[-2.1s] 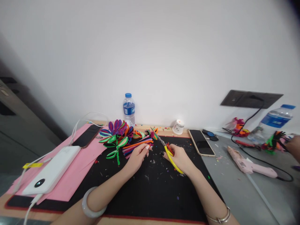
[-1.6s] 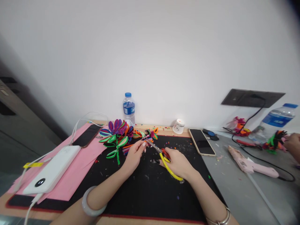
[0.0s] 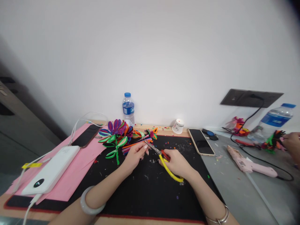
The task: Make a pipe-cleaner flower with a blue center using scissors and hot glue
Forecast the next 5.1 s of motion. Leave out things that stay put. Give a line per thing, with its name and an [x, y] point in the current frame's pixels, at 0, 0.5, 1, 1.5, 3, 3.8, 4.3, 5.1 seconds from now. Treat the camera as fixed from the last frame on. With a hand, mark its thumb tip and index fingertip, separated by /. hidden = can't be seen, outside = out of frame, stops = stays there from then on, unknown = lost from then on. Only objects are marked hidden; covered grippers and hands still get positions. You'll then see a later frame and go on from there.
scissors with red and yellow handles: [162, 155] [163, 157] [164, 158] [171, 144] [173, 145] stops
orange and purple pipe-cleaner petal: [145, 147] [142, 156] [143, 156] [145, 154] [157, 156] stops
left hand: [148, 145]/[150, 150] [147, 150]/[145, 155] [148, 151]/[146, 156] [149, 148]/[152, 149] [158, 158]/[156, 160] [157, 158]/[155, 161] [156, 156]/[153, 160] [155, 152]/[153, 158]
right hand: [161, 161]/[168, 163] [163, 163]/[168, 162] [165, 160]/[169, 164] [174, 149]/[176, 146] [160, 152]/[162, 157] [159, 155]/[160, 159] [158, 154]/[161, 160] [157, 152]/[162, 159]

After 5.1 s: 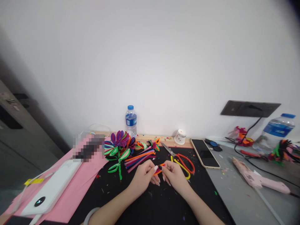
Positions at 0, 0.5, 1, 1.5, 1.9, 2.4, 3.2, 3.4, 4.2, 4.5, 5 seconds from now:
orange and purple pipe-cleaner petal: [158, 170] [159, 169] [161, 170] [161, 170] [160, 172] [162, 167] [160, 167] [159, 168] [157, 170] [157, 170] [160, 161]
left hand: [158, 166]/[156, 172] [157, 166]/[155, 172] [159, 169]/[157, 174] [162, 173]/[158, 178] [163, 172]/[158, 177] [160, 167]/[156, 178] [155, 170]/[148, 178] [154, 170]/[148, 178] [154, 166]/[148, 175] [155, 168]/[149, 176] [143, 155]/[146, 153]
right hand: [160, 165]/[165, 173] [162, 165]/[163, 173] [163, 165]/[165, 171] [163, 164]/[166, 171] [161, 167]/[165, 177] [166, 163]/[169, 173] [165, 163]/[169, 173] [165, 163]/[168, 173] [162, 168]/[165, 178] [162, 167]/[165, 177] [170, 158]/[168, 164]

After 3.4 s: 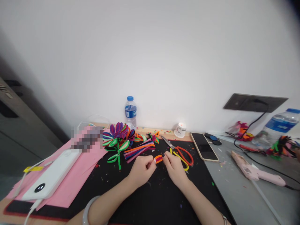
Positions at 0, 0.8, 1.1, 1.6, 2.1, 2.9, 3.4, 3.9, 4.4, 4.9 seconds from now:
orange and purple pipe-cleaner petal: [159, 159] [156, 161] [157, 161] [160, 153] stops
orange pipe cleaner: hidden hidden hidden hidden hidden hidden hidden [148, 153] [155, 160] [157, 157]
pink pipe cleaner: hidden hidden hidden hidden hidden hidden hidden [150, 148] [148, 178] [152, 171]
left hand: [154, 161]/[147, 168] [154, 158]/[148, 165] [154, 159]/[149, 166] [142, 147]/[146, 145] [141, 146]/[147, 142] [143, 148]/[145, 146] [143, 148]/[147, 145] [148, 152]/[152, 147] [160, 163]/[162, 167] [158, 158]/[161, 165]
right hand: [164, 155]/[168, 164] [161, 160]/[165, 169] [162, 159]/[164, 168] [170, 150]/[168, 156] [169, 151]/[168, 158] [169, 151]/[167, 159] [169, 152]/[167, 159] [165, 156]/[164, 161] [162, 157]/[165, 164] [163, 154]/[167, 158]

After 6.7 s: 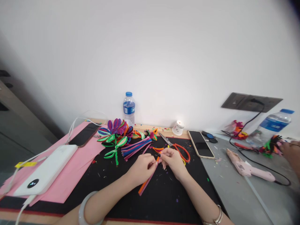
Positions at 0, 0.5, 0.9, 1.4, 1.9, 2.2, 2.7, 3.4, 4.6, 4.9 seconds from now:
orange pipe cleaner: [148, 176] [150, 182] [143, 188] [140, 189] [138, 186] [139, 184] [139, 184] [139, 184] [142, 178] [143, 178]
pink pipe cleaner: [150, 178] [151, 186] [144, 193] [141, 192] [138, 190] [139, 189] [139, 188] [139, 189] [144, 180] [144, 180]
left hand: [155, 162]/[152, 169] [160, 163]/[159, 174] [160, 168]/[159, 177] [160, 168]/[159, 177] [160, 167]/[159, 175] [159, 165]/[159, 173] [159, 164]/[160, 173] [159, 165]/[159, 174] [159, 162]/[158, 170] [159, 161]/[158, 170]
right hand: [159, 154]/[161, 155] [158, 156]/[161, 159] [158, 160]/[160, 165] [159, 160]/[162, 169] [159, 160]/[162, 169] [159, 159]/[161, 166] [159, 156]/[161, 164] [158, 157]/[161, 163] [159, 155]/[163, 162] [159, 154]/[163, 161]

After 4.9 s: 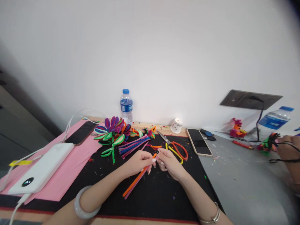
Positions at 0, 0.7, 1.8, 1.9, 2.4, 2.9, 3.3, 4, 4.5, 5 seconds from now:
orange pipe cleaner: [139, 176] [139, 176] [148, 174] [148, 168] [142, 148] [148, 151] [151, 155] [147, 153] [139, 140] [145, 144]
pink pipe cleaner: [141, 178] [140, 178] [151, 170] [154, 165] [156, 162] stops
left hand: [156, 159]/[155, 167] [157, 160]/[155, 168] [157, 161]/[156, 169] [154, 155]/[153, 162] [142, 140]/[143, 144] [146, 143]/[145, 146] [149, 147]/[149, 151] [145, 143]/[147, 142] [141, 143]/[140, 150] [140, 151]/[143, 150]
right hand: [156, 152]/[160, 159] [156, 153]/[161, 159] [161, 148]/[164, 154] [164, 146]/[166, 152] [168, 144]/[170, 149] [154, 160]/[154, 153] [156, 156]/[159, 156] [158, 154]/[155, 156] [169, 144]/[166, 147] [164, 151]/[158, 147]

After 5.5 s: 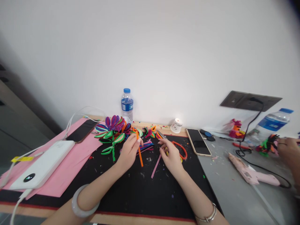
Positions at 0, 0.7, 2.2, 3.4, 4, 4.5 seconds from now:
orange pipe cleaner: [139, 149] [152, 160] [154, 153] [150, 149] [138, 140] [136, 138]
left hand: [140, 140]/[144, 145] [152, 153]/[149, 161] [153, 158]/[150, 159] [148, 145]/[150, 149] [141, 139]/[142, 148] [139, 138]/[142, 140]
right hand: [162, 149]/[159, 140] [157, 151]/[159, 154] [160, 148]/[163, 150] [156, 151]/[156, 157] [163, 157]/[156, 159] [162, 158]/[158, 161]

